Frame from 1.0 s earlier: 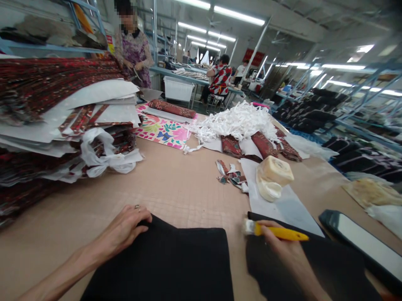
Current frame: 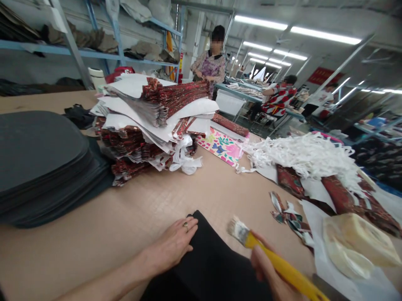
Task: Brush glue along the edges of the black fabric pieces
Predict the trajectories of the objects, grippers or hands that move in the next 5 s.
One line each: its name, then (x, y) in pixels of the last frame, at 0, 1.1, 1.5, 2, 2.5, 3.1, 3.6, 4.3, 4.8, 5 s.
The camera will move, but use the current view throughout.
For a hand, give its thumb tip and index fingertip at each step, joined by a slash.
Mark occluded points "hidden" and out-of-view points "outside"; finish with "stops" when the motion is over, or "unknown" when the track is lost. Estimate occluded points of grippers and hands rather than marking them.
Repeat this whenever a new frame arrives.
yellow-handled glue brush: hidden (277, 268) (273, 273) (318, 287) (339, 300) (292, 292) (266, 239) (203, 198) (246, 243) (241, 233)
black fabric piece: (207, 269) (207, 269) (207, 269) (207, 269) (217, 279) (219, 298) hidden hidden hidden hidden
left hand: (188, 248)/(202, 231) (190, 244)/(199, 227) (199, 247)/(211, 238) (206, 237)/(215, 230) (207, 226)/(211, 224) (205, 266)/(208, 280) (199, 275)/(211, 255) (201, 273)/(206, 255) (186, 256)/(197, 227) (186, 253)/(198, 227)

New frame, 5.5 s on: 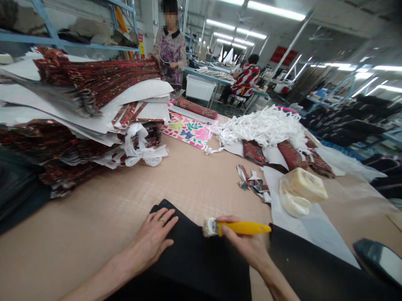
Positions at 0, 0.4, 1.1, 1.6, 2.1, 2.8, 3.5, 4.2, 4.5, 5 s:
yellow-handled glue brush: (235, 227) (290, 239) (264, 246) (241, 237) (212, 225) (174, 188) (204, 224) (284, 234) (254, 231) (243, 228)
black fabric piece: (187, 259) (187, 259) (188, 266) (165, 296) hidden hidden hidden hidden hidden hidden
left hand: (168, 238)/(179, 221) (172, 227)/(178, 217) (174, 210)/(174, 217) (142, 254)/(149, 261) (167, 265)/(173, 235) (156, 249)/(168, 227) (154, 234)/(165, 216) (155, 227)/(168, 216) (159, 223)/(166, 215) (170, 210)/(175, 210)
right hand: (223, 223)/(218, 220) (270, 233)/(267, 230) (247, 237)/(240, 223) unknown

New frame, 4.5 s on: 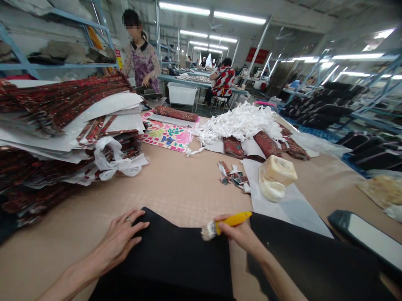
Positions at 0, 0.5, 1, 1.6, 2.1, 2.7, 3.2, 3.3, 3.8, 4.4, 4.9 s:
yellow-handled glue brush: (226, 223) (216, 221) (230, 219) (236, 259) (206, 242) (139, 193) (151, 195) (150, 202) (171, 213) (210, 218) (229, 224)
black fabric piece: (173, 261) (169, 261) (165, 261) (165, 295) hidden hidden hidden hidden hidden hidden hidden
left hand: (138, 232)/(146, 224) (149, 218)/(153, 216) (147, 214)/(148, 219) unknown
right hand: (223, 223)/(218, 221) (214, 221)/(210, 218) (212, 213)/(214, 210) (222, 293)/(220, 269) (184, 235)/(185, 222) (129, 198)/(134, 206) (131, 197)/(137, 197) (136, 203)/(140, 202) (159, 218)/(161, 215) (193, 218)/(194, 213) (217, 223)/(216, 221)

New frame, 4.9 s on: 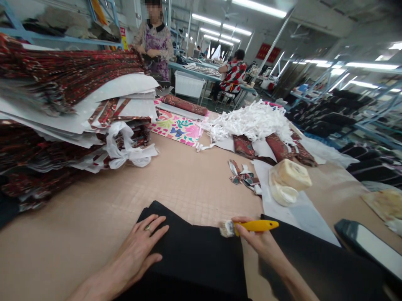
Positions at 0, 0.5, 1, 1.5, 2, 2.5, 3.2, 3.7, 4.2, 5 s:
yellow-handled glue brush: (248, 227) (230, 224) (250, 227) (181, 211) (174, 172) (237, 234) (244, 263) (238, 240) (259, 262) outside
black fabric piece: (185, 259) (185, 259) (185, 259) (185, 259) (185, 259) (182, 255) (177, 258) (176, 270) (174, 268) (175, 266)
left hand: (155, 251)/(168, 229) (153, 247)/(168, 228) (162, 262)/(176, 240) (152, 282)/(162, 251) (144, 231)/(150, 213) (144, 219)/(145, 222) (150, 226)/(151, 229) (143, 247)/(144, 258) (142, 235)/(154, 232) unknown
right hand: (236, 224)/(233, 222) (226, 224)/(221, 220) (235, 226)/(233, 223) (173, 210)/(177, 220) (153, 170)/(160, 173) (224, 223)/(222, 211) (232, 258)/(228, 246) (229, 247)/(222, 227) (249, 251)/(243, 238) outside/(233, 296)

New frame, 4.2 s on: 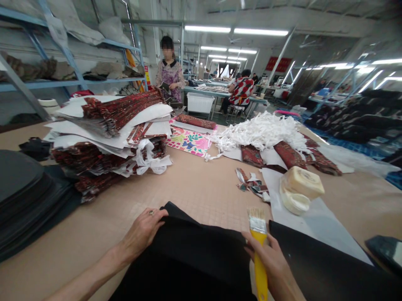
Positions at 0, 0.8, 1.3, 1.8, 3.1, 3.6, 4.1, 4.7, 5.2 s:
yellow-handled glue brush: (259, 257) (271, 299) (250, 262) (233, 232) (178, 188) (198, 210) (234, 211) (242, 222) (228, 220)
right hand: (251, 248)/(244, 235) (241, 287)/(229, 274) unknown

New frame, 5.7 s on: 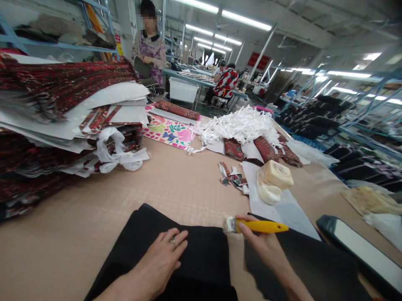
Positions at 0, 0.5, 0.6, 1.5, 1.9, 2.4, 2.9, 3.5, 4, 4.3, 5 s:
yellow-handled glue brush: (254, 226) (228, 221) (185, 217) (168, 177) (196, 225) (201, 226) (207, 227) (146, 195) (168, 199) (180, 223) (194, 225)
black fabric piece: (170, 258) (170, 258) (170, 258) (170, 258) (159, 256) (153, 290) hidden hidden hidden hidden hidden
left hand: (174, 261)/(190, 245) (191, 294)/(196, 265) (191, 295)/(194, 267) (141, 233)/(142, 215) (134, 222)/(132, 226) outside/(89, 295) (145, 280)/(156, 250) (147, 276)/(154, 249) (131, 246)/(145, 222) (133, 244)/(144, 222) (147, 251)/(164, 237)
right hand: (238, 222)/(236, 218) (213, 222)/(214, 223) (179, 217)/(179, 217) (150, 177)/(156, 176) (182, 223)/(183, 215) unknown

